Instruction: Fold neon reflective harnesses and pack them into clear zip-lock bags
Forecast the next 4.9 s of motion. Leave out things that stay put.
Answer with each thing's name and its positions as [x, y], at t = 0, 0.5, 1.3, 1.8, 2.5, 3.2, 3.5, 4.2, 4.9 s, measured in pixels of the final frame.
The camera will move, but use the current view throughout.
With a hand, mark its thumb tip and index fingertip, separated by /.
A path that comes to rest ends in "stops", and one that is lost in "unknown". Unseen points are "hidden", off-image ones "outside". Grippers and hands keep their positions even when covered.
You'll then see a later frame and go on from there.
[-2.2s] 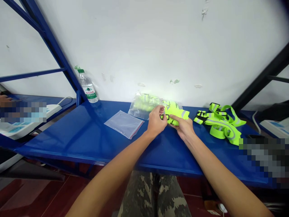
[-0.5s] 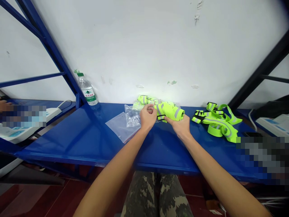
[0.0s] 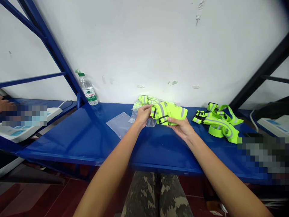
folded neon reflective harness: [168, 113] [170, 114] [167, 118] [166, 120] [172, 113] [176, 113] [174, 113] [169, 112] [170, 111]
clear zip-lock bag: [144, 117] [141, 117] [140, 112] [140, 111] [151, 106] [155, 107] [152, 107] [153, 106] [155, 106]
left hand: [155, 109]/[156, 107] [155, 111]/[156, 109] [159, 110]/[160, 106] [157, 110]/[157, 104] [163, 116]/[164, 107] [164, 118]/[165, 111] [167, 117]/[168, 109] [165, 116]/[165, 114] [169, 118]/[166, 119]
right hand: [167, 119]/[169, 111] [166, 120]/[171, 114] [163, 124]/[164, 119] [164, 125]/[162, 114] [166, 118]/[171, 113] [168, 116]/[173, 113] [167, 116]/[170, 111] [170, 114]/[171, 112] [173, 112]/[176, 110]

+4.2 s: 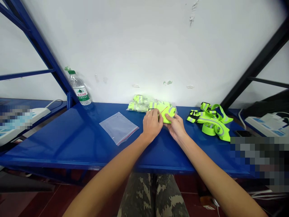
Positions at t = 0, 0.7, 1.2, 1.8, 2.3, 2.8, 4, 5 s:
folded neon reflective harness: [163, 112] [165, 111] [165, 111] [162, 112] [162, 112] [156, 112] [155, 111] [158, 113]
clear zip-lock bag: [148, 106] [150, 106] [151, 106] [150, 111] [151, 112] [147, 114] [150, 113] [153, 115]
left hand: [160, 116]/[160, 114] [164, 117]/[161, 119] [161, 119]/[159, 119] [165, 123]/[163, 123] [166, 121]/[164, 123] [161, 118]/[159, 120] [162, 118]/[161, 121] [165, 120]/[164, 123]
right hand: [164, 114]/[166, 111] [167, 111]/[170, 109] [167, 113]/[172, 110] [166, 114]/[169, 112] [166, 115]/[169, 112] [162, 116]/[163, 110] [169, 117]/[166, 116] [170, 120]/[171, 118]

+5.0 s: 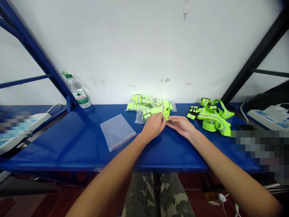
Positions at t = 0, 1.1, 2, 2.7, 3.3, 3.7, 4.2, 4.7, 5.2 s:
folded neon reflective harness: [156, 112] [157, 117] [162, 115] [162, 118] [167, 123] [166, 123] [167, 125] stops
clear zip-lock bag: [152, 114] [156, 119] [162, 113] [162, 117] [166, 122] [166, 122] [166, 124] stops
left hand: [164, 119]/[163, 122] [174, 124]/[171, 123] [161, 108]/[164, 104] [154, 100]/[153, 104] [157, 104]/[157, 107] [156, 105]/[157, 108] [162, 107]/[162, 108] [165, 108]/[165, 110] [162, 109]/[162, 109]
right hand: [169, 118]/[170, 117] [170, 123]/[172, 121] [176, 109]/[173, 106] [169, 102]/[169, 104] [168, 106]/[169, 107] [166, 107]/[168, 108] [165, 110]/[166, 108] stops

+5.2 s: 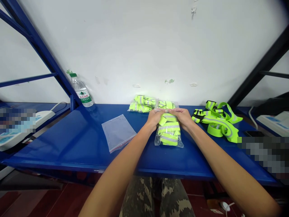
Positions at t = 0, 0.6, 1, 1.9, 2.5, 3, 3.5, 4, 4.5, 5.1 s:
folded neon reflective harness: [169, 130] [165, 129] [166, 130] [169, 132] [164, 130] [163, 130] [165, 126] [165, 126] [169, 121] [171, 109]
clear zip-lock bag: [169, 128] [165, 128] [166, 129] [168, 131] [164, 130] [163, 129] [166, 126] [165, 126] [170, 120] [173, 109]
left hand: [166, 111]/[166, 111] [163, 111]/[162, 111] [165, 112]/[164, 113] [163, 110]/[164, 116] [161, 109]/[161, 114] [158, 109]/[160, 114] [165, 109]/[162, 119] [159, 109]/[160, 119] [171, 114]/[163, 108] [163, 121]/[166, 107]
right hand: [167, 112]/[169, 112] [169, 110]/[170, 112] [166, 113]/[168, 114] [169, 115]/[170, 117] [170, 116]/[175, 121] [170, 114]/[179, 121] [171, 112]/[174, 119] [164, 117]/[164, 117] [169, 113]/[170, 114] [177, 108]/[177, 111]

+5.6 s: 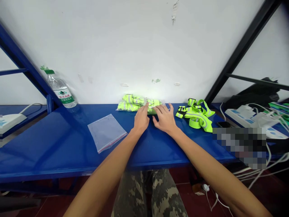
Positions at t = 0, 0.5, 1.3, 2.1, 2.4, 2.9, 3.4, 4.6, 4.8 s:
folded neon reflective harness: [154, 107] [154, 105] [155, 105] [151, 100] [154, 99] stops
clear zip-lock bag: [155, 107] [154, 105] [155, 105] [152, 100] [154, 99] stops
loose neon reflective harness: [197, 115] [197, 115] [197, 115] [197, 115] [197, 115] [197, 114] [184, 115] [158, 111] [160, 113]
left hand: [145, 115]/[149, 103] [151, 112]/[147, 103] [148, 116]/[148, 113] [148, 116]/[150, 115] [149, 117]/[151, 115] [151, 117]/[152, 116] [155, 121]/[156, 109] [133, 103]/[129, 100] [142, 103]/[130, 99]
right hand: [155, 116]/[153, 108] [162, 113]/[160, 112] [165, 111]/[163, 110] [160, 104]/[156, 100] [160, 112]/[158, 108] [170, 114]/[173, 108] [158, 123]/[153, 119] [162, 119]/[166, 109] [168, 119]/[168, 115]

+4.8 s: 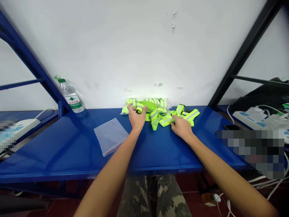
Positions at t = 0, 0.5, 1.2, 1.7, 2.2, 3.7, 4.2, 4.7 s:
loose neon reflective harness: [163, 116] [167, 116] [168, 120] [167, 122] [161, 122] [166, 114] [161, 106] [153, 110]
left hand: [145, 107]/[133, 104] [152, 106]/[151, 105] [161, 117]/[160, 107] [160, 116]/[164, 111] [155, 110]/[157, 106] [168, 96]/[165, 100] [163, 70]/[160, 68] [150, 74]/[142, 66]
right hand: [172, 123]/[171, 118] [174, 116]/[170, 110] [178, 113]/[172, 108] [176, 118]/[170, 115] [167, 117]/[164, 116] [173, 92]/[175, 89] [170, 95]/[174, 95] [183, 91]/[184, 94]

